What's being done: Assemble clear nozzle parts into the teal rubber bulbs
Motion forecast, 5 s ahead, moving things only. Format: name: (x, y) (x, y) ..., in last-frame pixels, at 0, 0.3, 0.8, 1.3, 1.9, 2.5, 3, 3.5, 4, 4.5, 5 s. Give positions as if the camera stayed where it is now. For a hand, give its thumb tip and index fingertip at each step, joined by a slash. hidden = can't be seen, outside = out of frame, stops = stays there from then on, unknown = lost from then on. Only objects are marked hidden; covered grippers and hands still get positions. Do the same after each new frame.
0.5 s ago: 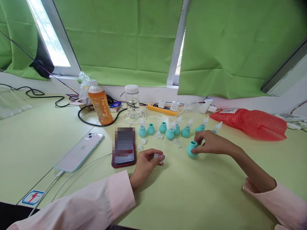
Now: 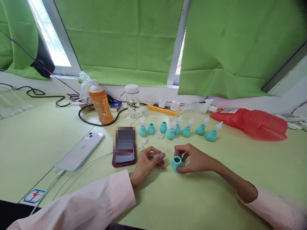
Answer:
teal rubber bulb: (177, 164) (175, 162) (176, 157) (173, 164) (170, 168) (171, 166) (171, 162) (162, 180) (157, 164) (157, 166) (158, 171)
clear plastic nozzle base: (158, 157) (161, 156) (162, 154) (161, 160) (162, 163) (162, 158) (161, 153) (170, 175) (164, 158) (166, 162) (167, 165)
translucent white nozzle tip: (145, 141) (145, 141) (145, 141) (145, 141) (145, 141) (145, 141) (145, 141) (145, 141) (165, 143) (172, 160) (173, 164)
left hand: (167, 155)/(164, 155) (166, 158)/(167, 148) (165, 155)/(162, 149) (159, 150)/(157, 162) (159, 156)/(160, 164) (160, 155)/(157, 168) (164, 156)/(165, 157) (170, 182)/(172, 175) (166, 161)/(166, 158) (171, 166)/(170, 158) (171, 169)/(172, 160)
right hand: (179, 170)/(181, 163) (175, 168)/(170, 161) (173, 161)/(170, 158) (170, 166)/(170, 164) (177, 165)/(172, 166) (168, 172)/(170, 170) (163, 169)/(163, 156) (150, 144)/(145, 140) (166, 148)/(166, 146) (176, 164)/(174, 165) (176, 168)/(173, 167)

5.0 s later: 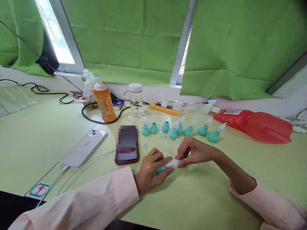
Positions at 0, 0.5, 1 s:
teal rubber bulb: (160, 169) (195, 146) (203, 143)
clear plastic nozzle base: (170, 164) (200, 135) (208, 136)
translucent white nozzle tip: (176, 163) (203, 130) (213, 132)
right hand: (179, 167)/(176, 166) (202, 130)/(203, 131) (214, 132)/(216, 132)

